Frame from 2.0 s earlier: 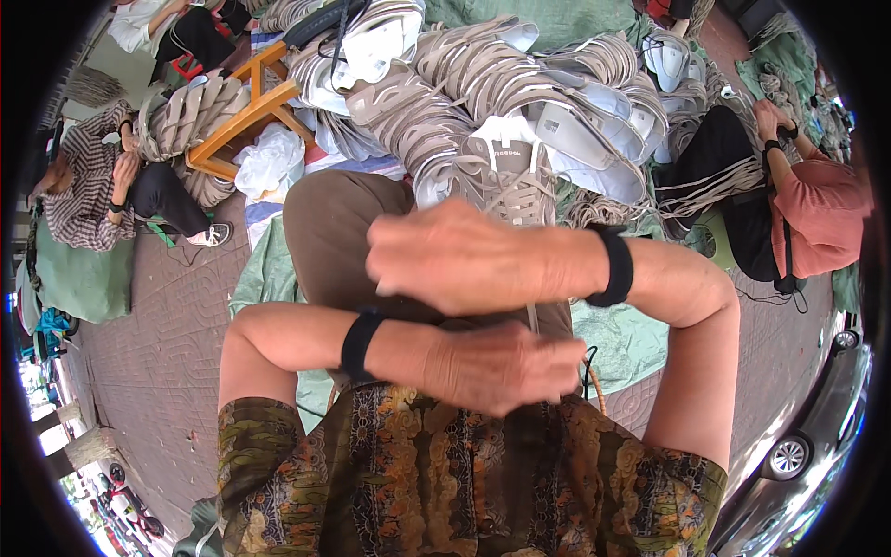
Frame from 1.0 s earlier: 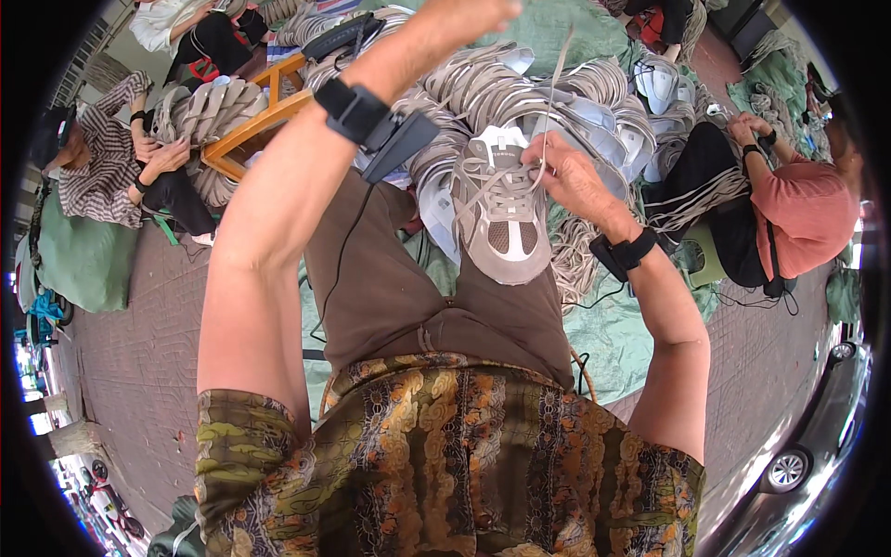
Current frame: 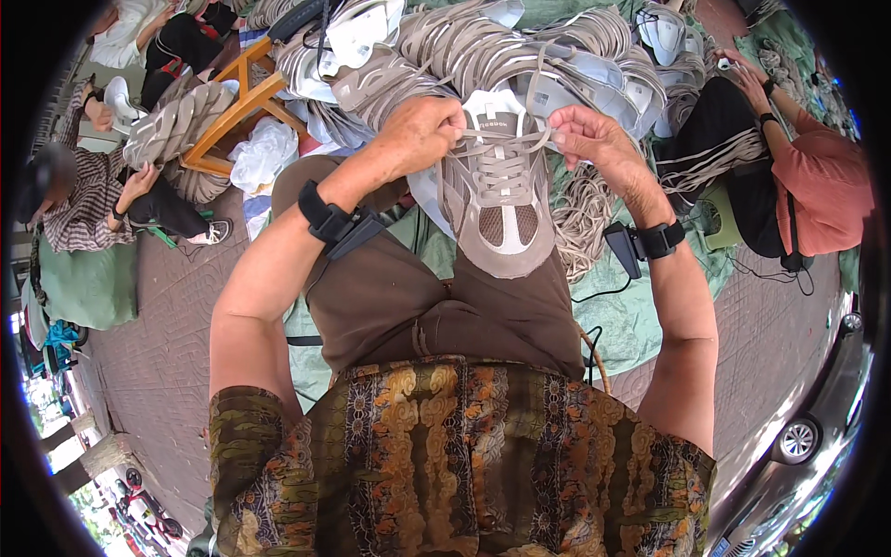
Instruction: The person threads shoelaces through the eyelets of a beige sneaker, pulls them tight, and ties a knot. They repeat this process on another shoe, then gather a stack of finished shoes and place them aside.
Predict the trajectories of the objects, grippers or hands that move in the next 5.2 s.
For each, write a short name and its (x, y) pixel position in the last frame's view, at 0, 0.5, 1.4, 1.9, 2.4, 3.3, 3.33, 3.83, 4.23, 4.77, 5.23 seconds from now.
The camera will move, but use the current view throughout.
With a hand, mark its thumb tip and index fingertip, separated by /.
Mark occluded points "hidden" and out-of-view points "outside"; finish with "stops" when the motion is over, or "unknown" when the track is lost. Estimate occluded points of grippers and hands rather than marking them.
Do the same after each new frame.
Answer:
left hand: (454, 133)/(450, 131) (428, 135)/(426, 138) (411, 151)/(409, 156) (376, 152)/(369, 159) (337, 133)/(340, 132) (494, 155)/(489, 146) (492, 153)/(490, 144) (483, 138)/(487, 123) (472, 136)/(485, 122) (446, 145)/(445, 138) (422, 112)/(418, 108)
right hand: (554, 138)/(552, 134) (535, 119)/(536, 128) (531, 121)/(532, 119) (532, 148)/(534, 143) (534, 158)/(535, 153) (553, 129)/(547, 123) (558, 131)/(551, 124) (647, 84)/(641, 75) (707, 107)/(703, 96) (559, 145)/(546, 122) (637, 132)/(627, 114)

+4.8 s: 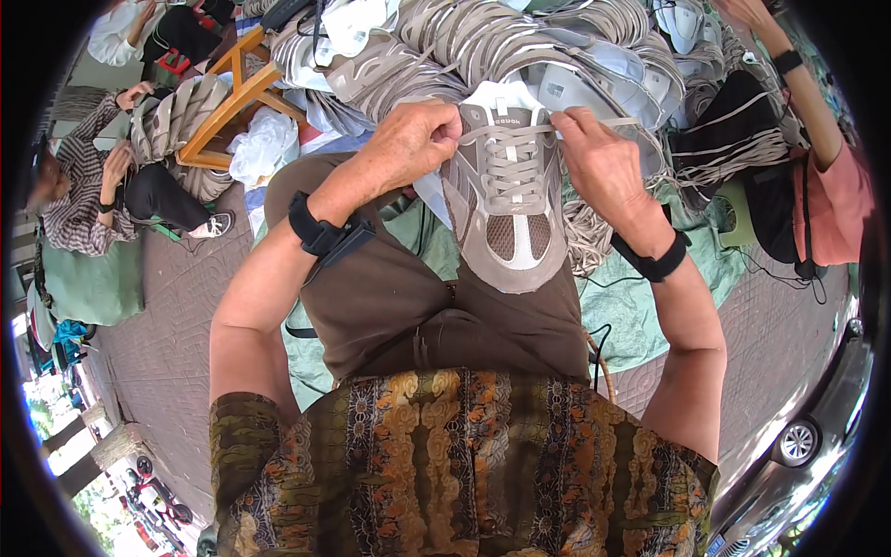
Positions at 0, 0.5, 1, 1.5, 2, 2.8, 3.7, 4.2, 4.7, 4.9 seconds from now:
beige shoelace: (512, 148) (513, 144) (513, 140) (511, 136) (509, 136) (511, 157) (513, 164) stops
left hand: (448, 142)/(447, 134) (421, 107)/(416, 103) (354, 146)/(348, 141) (242, 151)/(240, 150) (216, 175)/(217, 172) (461, 115)/(467, 111) (460, 130)/(469, 119) (475, 139)/(481, 127) (488, 126)/(499, 107) (472, 133)/(484, 116)
right hand: (572, 142)/(559, 117) (657, 129)/(648, 109) (734, 172)/(735, 176) (746, 214)/(744, 213) (736, 231)/(733, 223) (555, 129)/(555, 131) (556, 128)/(557, 124) (554, 133)/(557, 130) (549, 129)/(549, 126) (557, 137)/(553, 134)

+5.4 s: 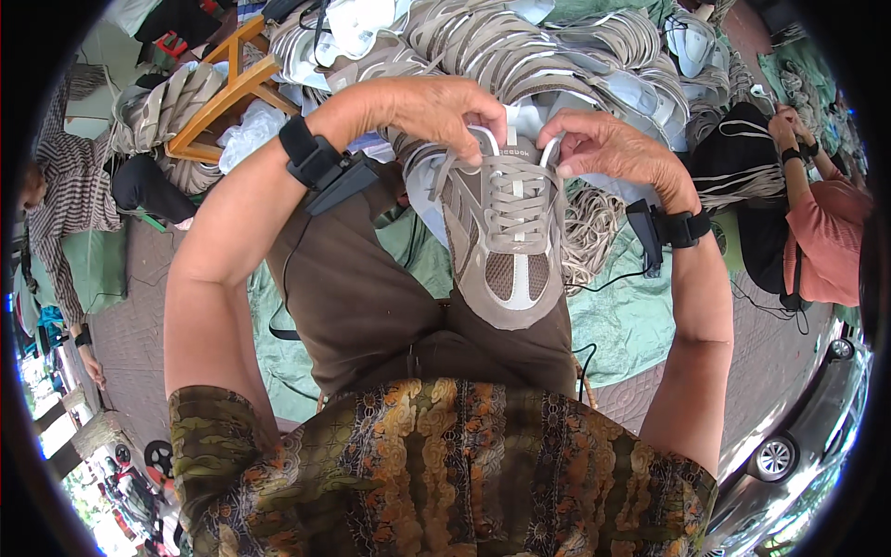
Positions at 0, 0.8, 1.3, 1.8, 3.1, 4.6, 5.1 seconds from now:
beige sneaker upper: (507, 226) (507, 235) (497, 252) (497, 252) (497, 252) (512, 230) (510, 230)
beige shoelace: (515, 192) (516, 194) (494, 233) (511, 256) (519, 178) stops
left hand: (476, 162)/(494, 146) (493, 150)/(490, 149) (528, 334)/(531, 331) (534, 518)/(535, 516) (508, 120)/(519, 118) (419, 125)/(421, 127) (444, 158)/(458, 132)
right hand: (561, 175)/(546, 150) (538, 157)/(541, 152) (493, 214)/(493, 207) (420, 438)/(432, 423) (585, 169)/(585, 158) (593, 150)/(587, 142) (603, 163)/(590, 144)

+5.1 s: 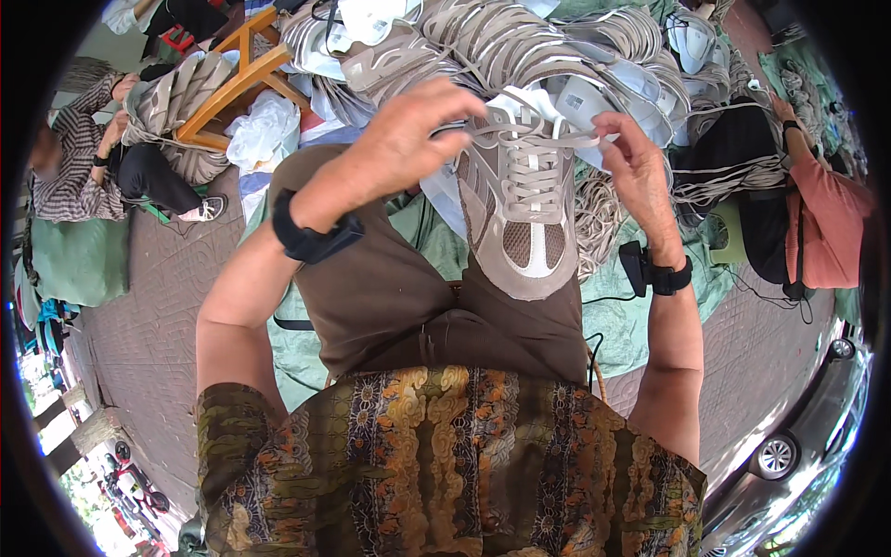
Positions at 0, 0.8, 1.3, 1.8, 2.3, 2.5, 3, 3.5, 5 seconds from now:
left hand: (458, 135)/(471, 111) (501, 138)/(502, 136) (497, 101)/(502, 95) (489, 140)/(493, 112) (497, 129)/(484, 128) (497, 130)/(484, 128) (496, 134)/(494, 120) (494, 140)/(485, 134) (507, 125)/(501, 135)
right hand: (608, 144)/(596, 126) (560, 138)/(564, 126) (678, 75)/(677, 69) (570, 169)/(565, 154) (559, 155)/(553, 142) (570, 155)/(568, 141) (588, 125)/(578, 107) (572, 190)/(564, 180) (665, 109)/(659, 96)

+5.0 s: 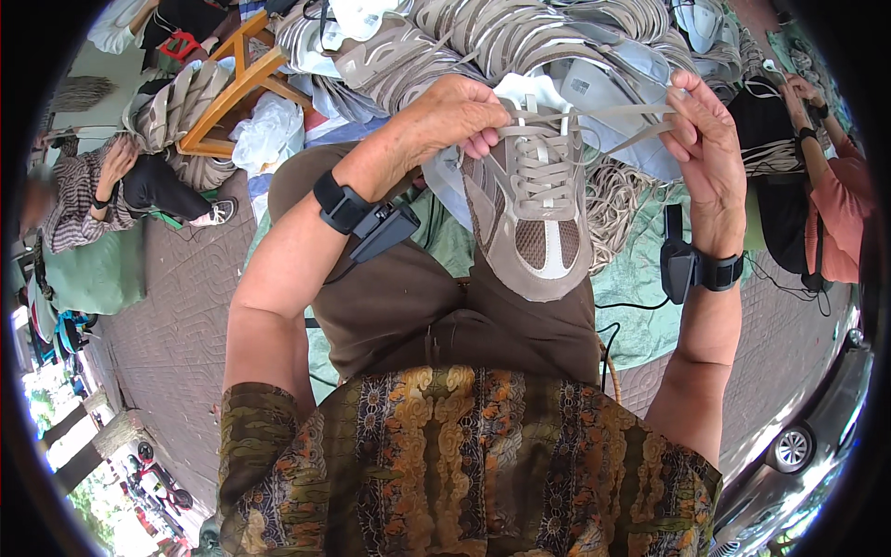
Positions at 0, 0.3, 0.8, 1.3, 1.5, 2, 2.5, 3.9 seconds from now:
beige shoelace: (546, 139) (544, 141) (544, 138) (545, 145) (544, 147) (537, 144) (543, 150) (541, 158)
left hand: (509, 116)/(503, 127) (512, 112)/(509, 127) (512, 109)/(513, 118) (499, 135)/(511, 125) (502, 135)/(513, 129) (477, 136)/(485, 125) (509, 142)/(521, 126) (485, 162)/(490, 152)
right hand: (677, 93)/(670, 79) (685, 100)/(678, 85) (694, 84)/(687, 71) (609, 178)/(607, 170) (586, 167)/(582, 158) (567, 145)/(561, 132) (576, 153)/(579, 146) (591, 165)/(592, 156)

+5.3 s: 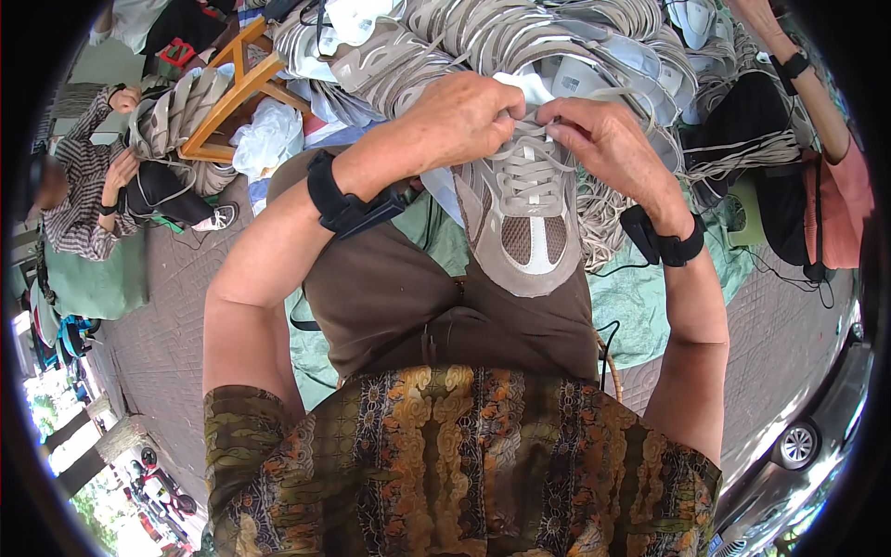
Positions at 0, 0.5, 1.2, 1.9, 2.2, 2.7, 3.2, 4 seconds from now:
left hand: (510, 122)/(509, 116) (499, 133)/(496, 142) (501, 129)/(503, 127) (494, 111)/(486, 118) (494, 122)/(484, 120) (484, 120)/(475, 115) (475, 108)/(467, 125) (440, 97)/(450, 93)
right hand: (556, 131)/(550, 120) (564, 142)/(579, 145) (583, 129)/(582, 127) (564, 112)/(553, 92) (566, 119)/(563, 109) (578, 128)/(572, 118) (601, 131)/(587, 112) (583, 215)/(583, 189)

